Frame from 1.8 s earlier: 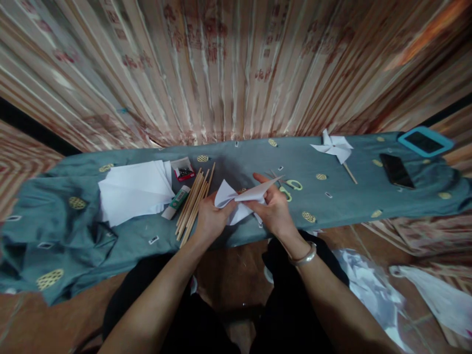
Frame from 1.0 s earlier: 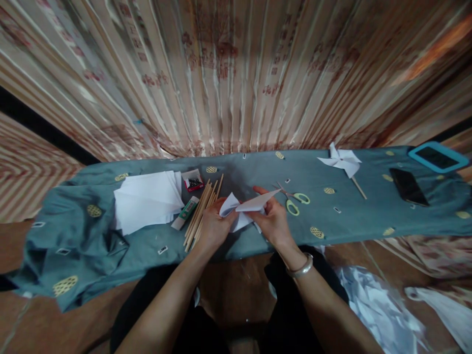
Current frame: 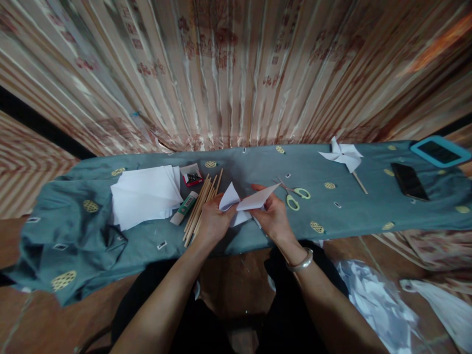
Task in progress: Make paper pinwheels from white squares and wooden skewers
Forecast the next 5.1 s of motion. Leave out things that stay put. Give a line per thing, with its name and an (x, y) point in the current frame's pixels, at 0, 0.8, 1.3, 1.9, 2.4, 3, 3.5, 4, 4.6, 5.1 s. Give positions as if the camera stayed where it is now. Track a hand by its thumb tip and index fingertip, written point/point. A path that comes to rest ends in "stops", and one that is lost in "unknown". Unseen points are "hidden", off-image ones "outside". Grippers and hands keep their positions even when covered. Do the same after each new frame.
white paper pinwheel head: (242, 206) (242, 205) (241, 205) (242, 205) (242, 203) (240, 204) (243, 208) (246, 211) (262, 210) (263, 215)
left hand: (237, 204)/(240, 201) (237, 204)/(238, 203) (237, 204)/(236, 205) (236, 205)/(235, 208) (237, 203)/(237, 203) (243, 207)/(240, 201) (244, 210)/(243, 205) (248, 216)/(246, 212) (204, 197)/(206, 194) (222, 189)/(223, 179)
right hand: (242, 206)/(251, 188) (243, 206)/(248, 190) (242, 206)/(246, 192) (242, 206)/(246, 194) (243, 204)/(246, 193) (245, 205)/(249, 192) (247, 208)/(253, 192) (250, 211)/(254, 197) (269, 210)/(274, 196) (271, 217)/(274, 200)

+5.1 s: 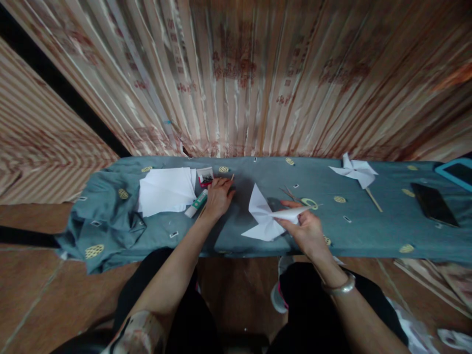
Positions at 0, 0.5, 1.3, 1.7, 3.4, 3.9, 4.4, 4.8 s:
white paper pinwheel head: (268, 216) (271, 218) (291, 240) (294, 244) (295, 242) (289, 242) (300, 250) (301, 251)
wooden skewer: hidden (233, 181) (280, 213) (282, 222) (289, 227) (290, 228) (279, 234) (283, 236)
left hand: (232, 191)/(234, 183) (230, 185)/(233, 175) (281, 221)/(277, 219) (275, 230)/(277, 227) (287, 234)/(271, 234) (280, 237)/(272, 239) (278, 241)/(275, 234) (282, 241)/(280, 235)
right hand: (275, 218)/(279, 205) (279, 219)/(283, 204) (305, 243)/(298, 215) (379, 265)/(314, 216) (313, 245)/(306, 217) (325, 227)/(310, 216) (348, 230)/(308, 215) (355, 237)/(308, 218)

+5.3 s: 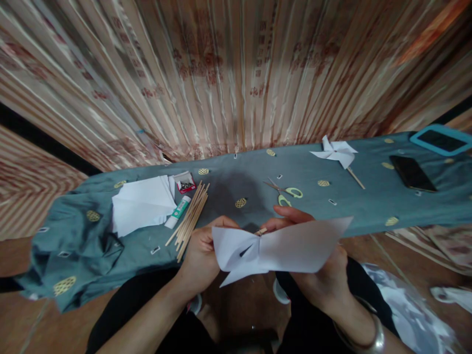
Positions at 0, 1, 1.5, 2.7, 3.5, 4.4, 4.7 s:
white paper pinwheel head: (265, 249) (264, 248) (265, 248) (245, 217) (230, 238) (220, 250) (219, 251)
wooden skewer: (260, 232) (259, 228) (260, 228) hidden (221, 299) (221, 304) (222, 305)
left hand: (256, 243)/(248, 245) (255, 238)/(243, 240) (256, 246)/(242, 242) (242, 229)/(239, 226) (235, 258)/(232, 243) (224, 269)/(218, 263) (225, 271)/(217, 266)
right hand: (312, 225)/(280, 212) (327, 231)/(285, 214) (325, 231)/(284, 215) (246, 220)/(247, 209) (229, 241)/(232, 229) (220, 252)/(219, 247) (223, 250)/(220, 246)

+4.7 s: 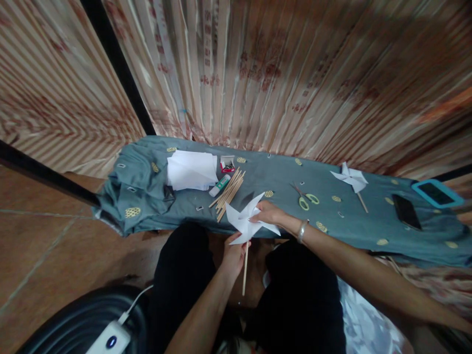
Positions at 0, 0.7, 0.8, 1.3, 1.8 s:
white paper pinwheel head: (248, 221) (249, 222) (250, 222) (264, 235) (270, 233)
wooden skewer: (246, 259) (246, 256) (246, 256) (250, 255) (260, 254)
left hand: (252, 236)/(245, 232) (253, 233)/(248, 230) (254, 231)/(248, 230) (261, 231)/(258, 227) (268, 230)/(265, 229)
right hand: (250, 222)/(247, 219) (253, 222)/(250, 220) (252, 221)/(250, 220) (271, 234)/(267, 228) (279, 234)/(275, 222)

